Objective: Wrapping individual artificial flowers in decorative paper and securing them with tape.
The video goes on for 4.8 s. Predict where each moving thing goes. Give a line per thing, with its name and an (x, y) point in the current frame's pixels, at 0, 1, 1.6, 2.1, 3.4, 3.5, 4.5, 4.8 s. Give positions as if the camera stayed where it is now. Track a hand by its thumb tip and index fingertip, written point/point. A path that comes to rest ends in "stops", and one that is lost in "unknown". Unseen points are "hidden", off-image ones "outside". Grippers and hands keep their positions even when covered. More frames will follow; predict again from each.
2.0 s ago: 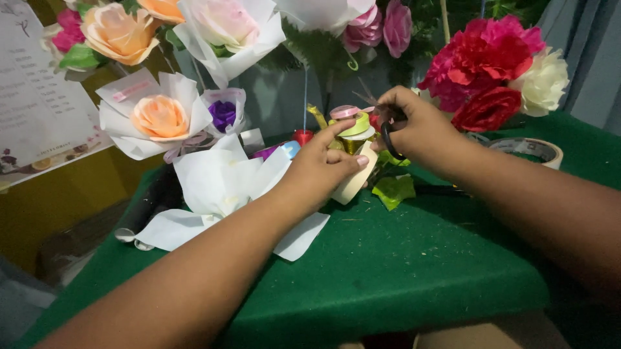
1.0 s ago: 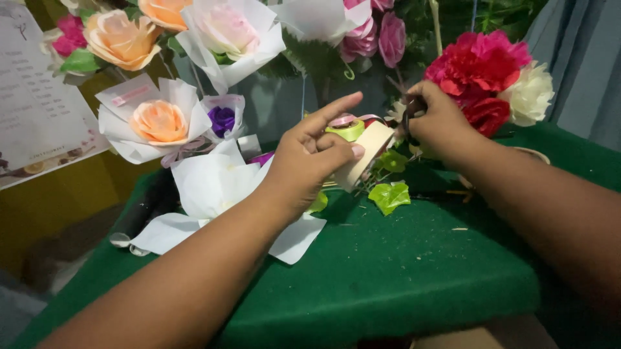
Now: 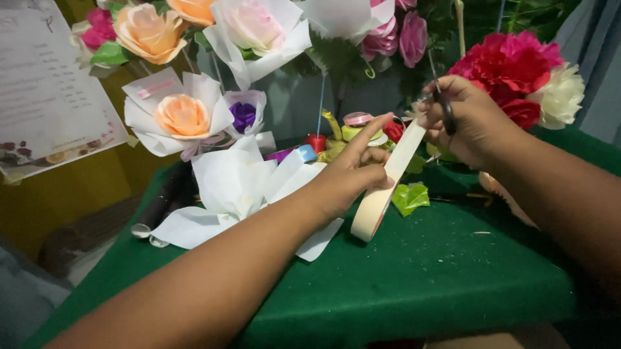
black-handled scissors: (441, 99) (422, 127) (441, 96) (433, 159) (400, 164) (401, 163) (431, 119) (431, 112)
cream tape roll: (374, 208) (349, 177) (368, 211) (351, 191) (356, 190) (356, 190) (387, 196) (384, 195)
cut strip of cream tape: hidden hidden hidden hidden hidden hidden (410, 145) (427, 147)
left hand: (388, 182)/(390, 121) (352, 147)/(356, 113) (389, 195)/(414, 155) (361, 170)/(365, 130) (363, 174)/(366, 131) (364, 173)/(368, 131) (381, 179)/(410, 154) (371, 182)/(430, 162)
right hand: (422, 118)/(429, 86) (412, 141)/(407, 136) (417, 117)/(425, 87) (412, 175)/(402, 161) (401, 185)/(389, 159) (399, 185)/(388, 158) (399, 108)/(401, 133) (412, 135)/(399, 127)

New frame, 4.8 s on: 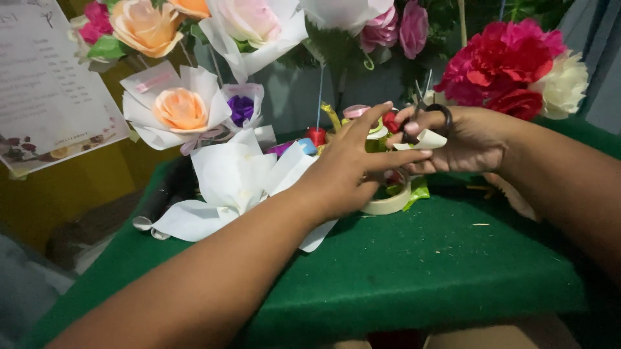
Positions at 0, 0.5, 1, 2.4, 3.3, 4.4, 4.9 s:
black-handled scissors: (427, 107) (425, 104) (408, 111) (397, 157) (393, 156) (393, 148) (389, 163)
cut strip of cream tape: (423, 142) (412, 142) (385, 147) (348, 156) (350, 153) (338, 144) (339, 124)
left hand: (367, 177)/(425, 157) (380, 178)/(415, 157) (370, 143)/(363, 138) (354, 144)/(355, 142) (356, 141)/(357, 141) (340, 129)/(340, 132) (355, 137)/(339, 112)
right hand: (408, 130)/(395, 122) (412, 131)/(409, 105) (390, 139)/(397, 98) (387, 179)/(388, 161) (378, 176)/(379, 163) (389, 170)/(383, 152) (382, 185)/(376, 158)

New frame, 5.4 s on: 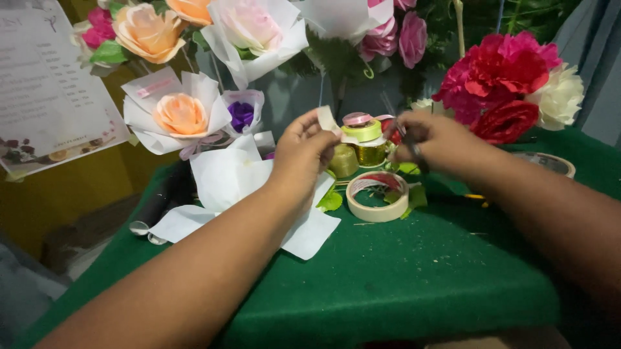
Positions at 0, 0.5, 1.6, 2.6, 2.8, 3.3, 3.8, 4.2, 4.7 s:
black-handled scissors: (404, 134) (410, 129) (414, 149) (410, 166) (411, 169) (409, 168) (406, 170) (399, 166) (412, 157)
cut strip of cream tape: (330, 123) (375, 145) (367, 162) (360, 165) (361, 165) (365, 167) (363, 168) (352, 161) (345, 150)
left hand: (340, 137)/(325, 115) (373, 161)/(365, 135) (366, 158)/(368, 151) (363, 163)/(357, 140) (366, 164)/(353, 142) (368, 165)/(356, 141) (367, 167)/(358, 145) (357, 147)/(354, 146) (347, 139)/(349, 134)
right hand: (389, 157)/(383, 132) (397, 154)/(396, 129) (406, 169)/(401, 153) (392, 187)/(397, 180) (393, 189)/(395, 181) (387, 189)/(392, 182) (392, 191)/(392, 178) (389, 198)/(386, 170) (400, 173)/(389, 150)

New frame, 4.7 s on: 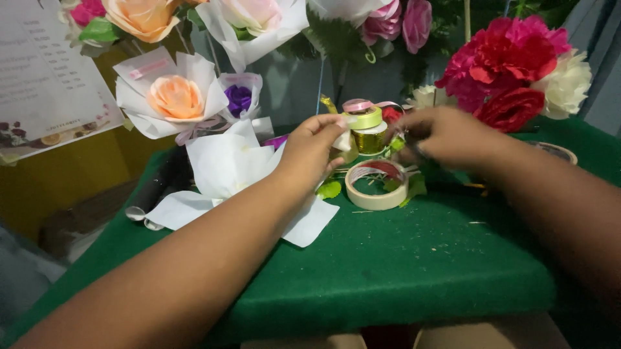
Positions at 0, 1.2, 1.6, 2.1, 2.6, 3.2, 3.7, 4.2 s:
black-handled scissors: (409, 145) (412, 135) (411, 138) (415, 113) (401, 116) (404, 120) (408, 148) (407, 152)
cut strip of cream tape: (343, 138) (363, 163) (364, 164) (368, 160) (378, 154) (375, 160) (357, 143) (362, 149)
left hand: (345, 126)/(346, 121) (363, 155)/(367, 140) (362, 158)/(366, 142) (359, 165)/(362, 129) (369, 164)/(369, 127) (365, 176)/(377, 142) (351, 157)/(358, 125) (354, 163)/(366, 131)
right hand: (397, 162)/(387, 138) (401, 158)/(399, 138) (403, 156)/(400, 140) (394, 132)/(406, 95) (384, 139)/(391, 104) (382, 143)/(389, 111) (395, 176)/(392, 147) (392, 179)/(389, 150)

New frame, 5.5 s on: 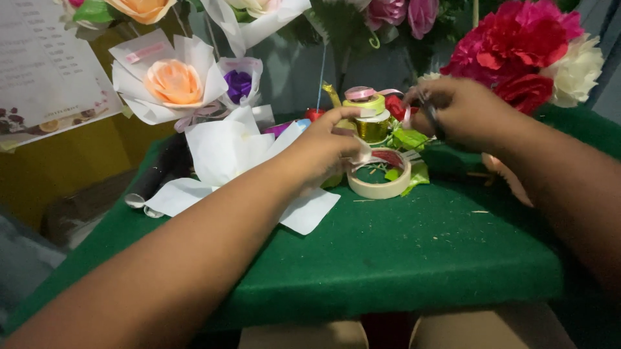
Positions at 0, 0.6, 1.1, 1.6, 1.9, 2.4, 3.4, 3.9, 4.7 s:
black-handled scissors: (428, 111) (423, 100) (418, 116) (409, 121) (405, 123) (419, 105) (402, 122) (419, 102) (400, 143)
cut strip of cream tape: (361, 151) (383, 171) (382, 171) (379, 171) (379, 172) (376, 164) (378, 160) (379, 143) (355, 126)
left hand: (361, 151)/(367, 115) (385, 178)/(393, 128) (382, 173)/(384, 134) (377, 173)/(382, 137) (377, 173)/(382, 137) (372, 160)/(371, 126) (367, 162)/(373, 127) (366, 148)/(372, 119) (349, 130)/(337, 103)
right hand: (411, 122)/(402, 105) (393, 130)/(398, 103) (403, 142)/(399, 119) (396, 148)/(394, 122) (400, 148)/(391, 125) (392, 129)/(390, 99) (386, 144)/(380, 120) (395, 126)/(394, 101) (385, 161)/(389, 152)

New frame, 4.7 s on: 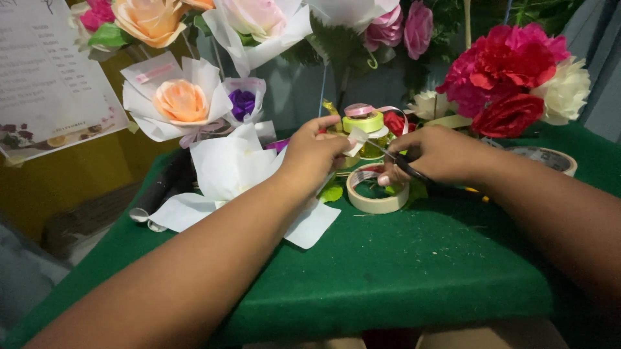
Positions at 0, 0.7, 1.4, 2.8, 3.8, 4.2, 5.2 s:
black-handled scissors: (398, 159) (398, 160) (399, 164) (419, 143) (417, 151) (430, 124) (406, 163)
cream tape roll: (377, 189) (377, 189) (377, 189) (391, 192) (390, 192) (385, 191) (385, 191)
cut strip of cream tape: (355, 142) (358, 145) (345, 122) hidden hidden (366, 153) (356, 152)
left hand: (350, 147)/(338, 121) (352, 149)/(347, 123) (352, 125)/(353, 123) (390, 208)/(386, 202) (389, 209)/(385, 205) (359, 156)/(363, 125) (351, 157)/(327, 128)
right hand: (384, 176)/(388, 167) (383, 179)/(381, 168) (384, 191)/(382, 162) (414, 169)/(408, 144) (407, 179)/(402, 144) (412, 145)/(412, 125) (397, 181)/(397, 170)

